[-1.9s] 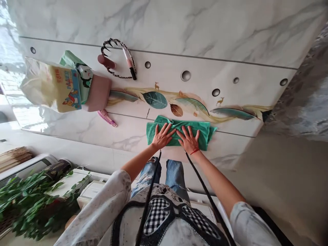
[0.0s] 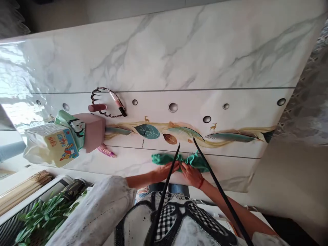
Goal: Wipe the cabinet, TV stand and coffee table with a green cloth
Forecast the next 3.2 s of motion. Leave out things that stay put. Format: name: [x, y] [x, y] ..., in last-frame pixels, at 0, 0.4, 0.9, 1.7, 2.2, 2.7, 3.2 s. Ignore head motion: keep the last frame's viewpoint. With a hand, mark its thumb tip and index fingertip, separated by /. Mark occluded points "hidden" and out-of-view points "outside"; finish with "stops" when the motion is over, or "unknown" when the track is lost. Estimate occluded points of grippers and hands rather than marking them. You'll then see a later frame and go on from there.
green cleaning cloth: [181, 161] [163, 45] [165, 148] [227, 122] [222, 163] [217, 232] outside
right hand: [183, 164]/[173, 154] [152, 49]/[151, 37] [162, 160]/[150, 157] [229, 125]/[233, 113] [225, 168]/[224, 161] [219, 225]/[222, 227] outside

